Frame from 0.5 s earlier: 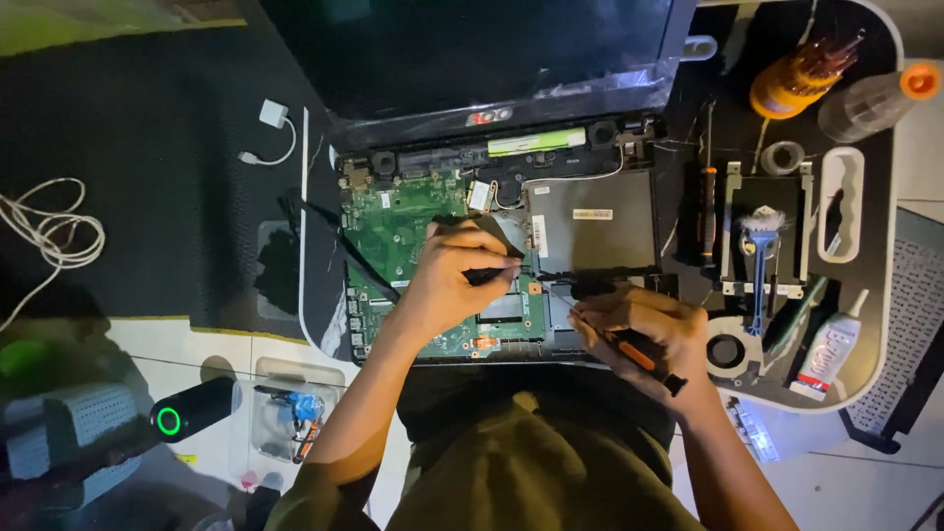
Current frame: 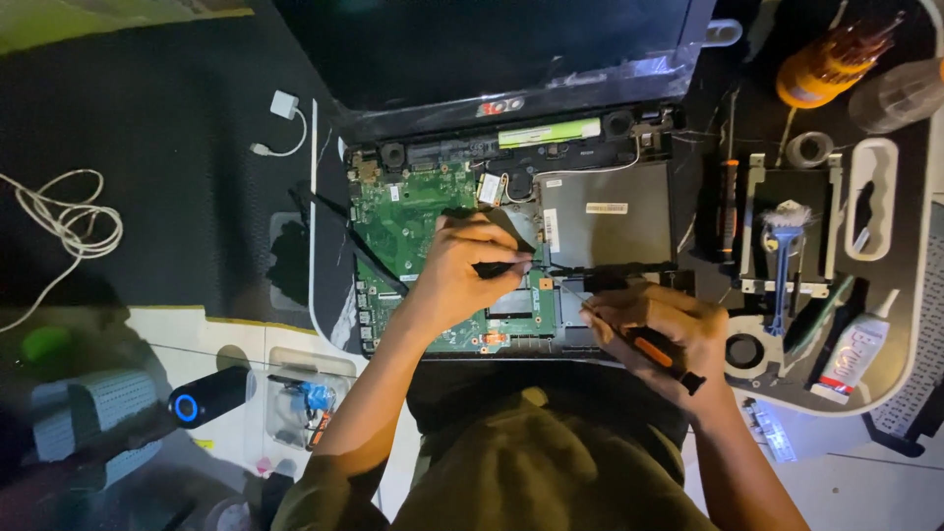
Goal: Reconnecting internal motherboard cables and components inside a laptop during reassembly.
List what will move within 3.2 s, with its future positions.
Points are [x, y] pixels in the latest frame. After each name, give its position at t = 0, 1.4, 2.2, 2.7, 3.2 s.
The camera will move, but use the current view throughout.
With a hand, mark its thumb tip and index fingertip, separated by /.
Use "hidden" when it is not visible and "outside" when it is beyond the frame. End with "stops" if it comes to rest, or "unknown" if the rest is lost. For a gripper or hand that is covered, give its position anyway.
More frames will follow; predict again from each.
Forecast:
right hand: [579, 328]/[590, 321] [597, 327]/[606, 326] [601, 328]/[609, 325] [604, 327]/[611, 324] [649, 309]/[606, 297]

